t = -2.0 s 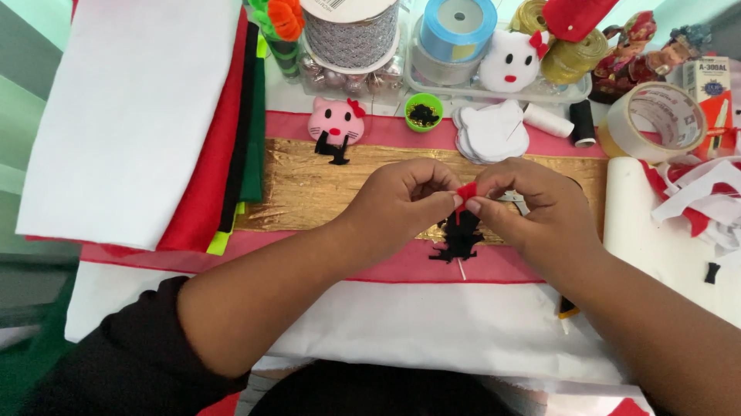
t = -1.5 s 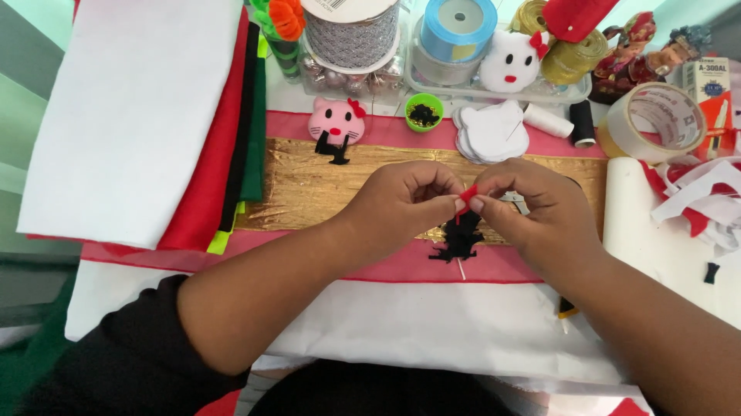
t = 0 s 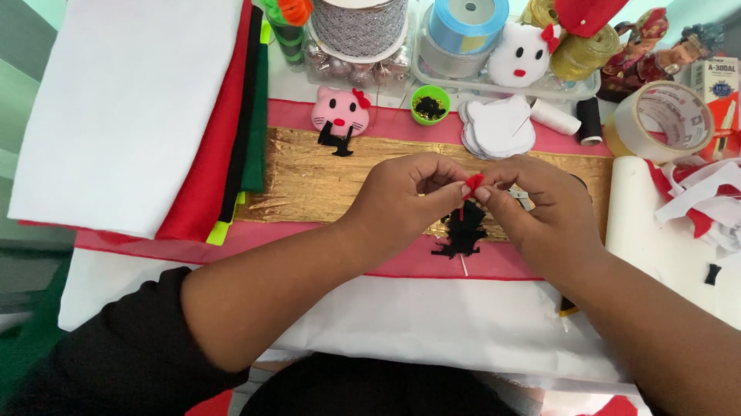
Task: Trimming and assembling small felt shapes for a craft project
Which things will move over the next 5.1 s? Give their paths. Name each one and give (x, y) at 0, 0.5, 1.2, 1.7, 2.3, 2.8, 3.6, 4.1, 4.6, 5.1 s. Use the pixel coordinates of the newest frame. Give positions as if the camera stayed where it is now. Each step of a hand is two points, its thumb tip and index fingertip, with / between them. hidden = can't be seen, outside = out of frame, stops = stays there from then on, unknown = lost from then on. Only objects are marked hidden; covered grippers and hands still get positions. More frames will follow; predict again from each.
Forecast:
small red felt bow: (472, 185) (473, 189) (472, 188) (472, 188) (470, 185) (461, 181) (482, 196) (481, 200) (480, 208) (477, 197)
white thread spool: (555, 117) (555, 117) (555, 117) (555, 117) (555, 117) (551, 114) (495, 169) (479, 177) (475, 197) (469, 187)
left hand: (465, 185)/(467, 188) (466, 190)/(470, 195) (467, 192)/(471, 183) (470, 193)/(472, 182) (460, 190)/(468, 190) (451, 185)/(451, 189) (473, 203)/(481, 202) (469, 205)/(478, 204) (469, 213)/(474, 217) (469, 206)/(473, 206)
right hand: (483, 189)/(482, 191) (479, 193)/(476, 192) (475, 195)/(476, 186) (476, 193)/(478, 188) (480, 188)/(490, 179) (562, 122)/(573, 102) (495, 191)/(526, 165) (502, 178)/(501, 162) (535, 167)/(531, 169) (487, 190)/(487, 179)

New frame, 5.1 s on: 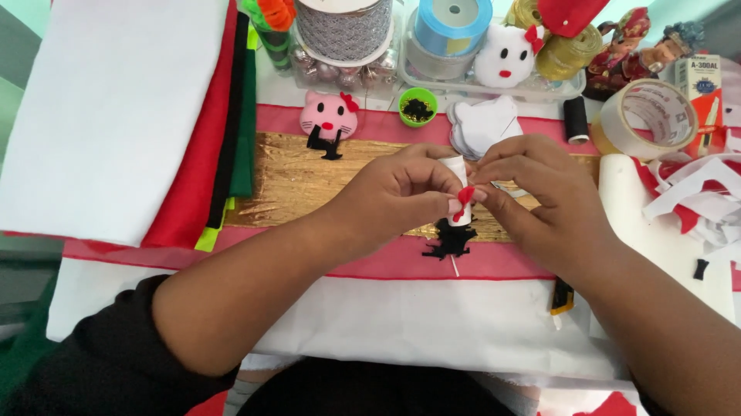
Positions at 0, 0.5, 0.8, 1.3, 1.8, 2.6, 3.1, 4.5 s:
small red felt bow: (464, 198) (465, 217) (462, 204) (450, 189) (455, 185) (474, 181) (472, 191) (470, 187)
white thread spool: (456, 187) (458, 189) (455, 183) hidden hidden hidden (416, 199) (421, 197)
left hand: (457, 206)/(460, 206) (451, 218)/(454, 222) (447, 207)/(454, 209) (436, 195)/(440, 201) (448, 188)/(451, 200) (466, 191)/(473, 187) (457, 196)/(465, 196) (460, 193)/(455, 197)
right hand: (474, 190)/(474, 179) (532, 153)/(532, 164) (598, 139)/(599, 143) (613, 140)/(619, 141) (496, 203)/(497, 212) (480, 195)/(490, 183) (480, 193)/(479, 192) (482, 197)/(481, 194)

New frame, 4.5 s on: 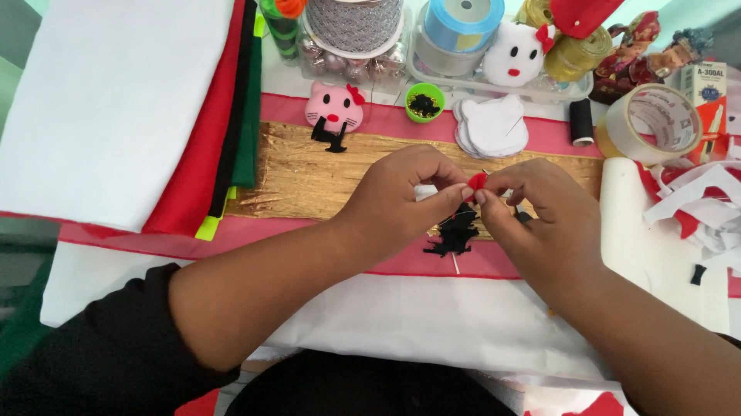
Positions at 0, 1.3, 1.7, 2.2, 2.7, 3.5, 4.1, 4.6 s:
left hand: (466, 189)/(461, 194) (467, 193)/(470, 193) (465, 195)/(469, 198) (470, 200)/(478, 196) (473, 199)/(468, 196) (465, 198)/(453, 204) (454, 203)/(460, 187) (486, 200)/(481, 216)
right hand: (487, 195)/(486, 191) (483, 197)/(481, 194) (480, 194)/(482, 192) (478, 201)/(475, 192) (482, 197)/(493, 190) (478, 197)/(494, 194) (486, 209)/(482, 188) (491, 214)/(493, 200)

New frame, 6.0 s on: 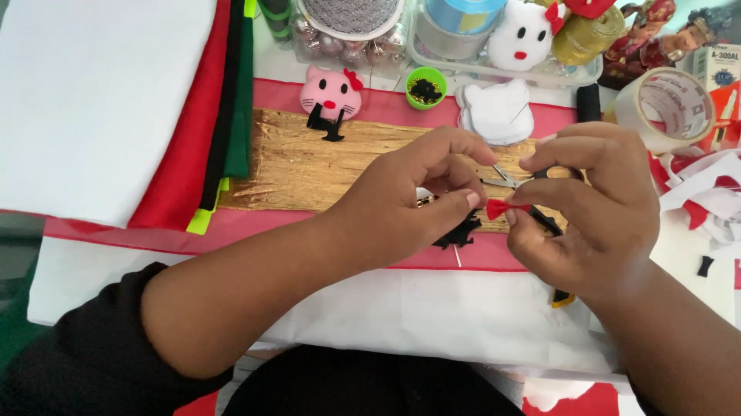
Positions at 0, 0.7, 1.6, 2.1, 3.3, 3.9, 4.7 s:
small red felt bow: (501, 208) (489, 211) (513, 157) (472, 213) (512, 141) (495, 154) (528, 147)
white thread spool: (424, 194) hidden (447, 174) (461, 156) (487, 193) (499, 239) (461, 224)
left hand: (471, 197)/(491, 167) (480, 208)/(486, 200) (433, 189)/(457, 154) (460, 172)/(471, 125) (475, 212)/(497, 173) (478, 248)/(520, 227) (448, 209)/(471, 226)
right hand: (520, 197)/(515, 200) (512, 204)/(502, 205) (531, 159)/(526, 157) (483, 220)/(482, 211) (523, 151)/(523, 149) (506, 163)/(503, 159) (532, 155)/(530, 160)

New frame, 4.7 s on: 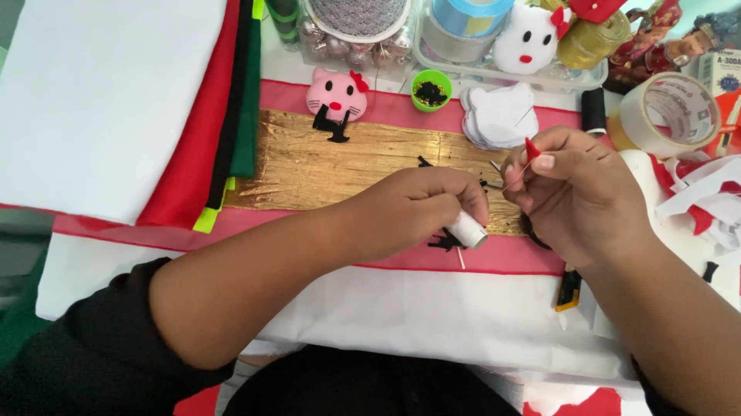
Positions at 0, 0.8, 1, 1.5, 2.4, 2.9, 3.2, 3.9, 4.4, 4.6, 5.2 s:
small red felt bow: (531, 151) (513, 167) (508, 170) (493, 175) (517, 162) (519, 160) (520, 161) (526, 165) (519, 171) (513, 176) (508, 180)
white thread spool: (464, 228) (410, 264) stops
left hand: (451, 212)/(474, 229) (477, 194)/(505, 173) (486, 196)/(502, 189) (493, 207)/(491, 210) (473, 188)/(437, 207) (476, 196)/(468, 210) (474, 205)/(472, 215) (473, 193)/(473, 197) (490, 220)/(496, 219) (491, 222)/(498, 222) (489, 212)/(492, 207)
right hand: (535, 160)/(533, 164) (516, 177)/(513, 177) (509, 180)/(509, 184) (496, 187)/(498, 186) (517, 177)/(516, 175) (523, 173)/(520, 172) (525, 174)/(532, 178) (531, 177)/(536, 175) (525, 183)/(530, 180) (521, 188)/(526, 186) (516, 195)/(524, 188)

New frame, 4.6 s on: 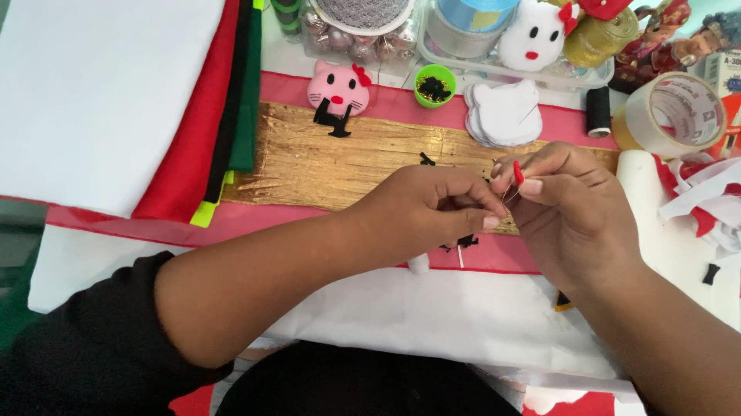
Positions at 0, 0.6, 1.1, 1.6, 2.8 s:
left hand: (494, 221)/(501, 221) (492, 210)/(495, 206) (485, 211)/(478, 181) (492, 195)/(475, 179) (476, 207)/(487, 192)

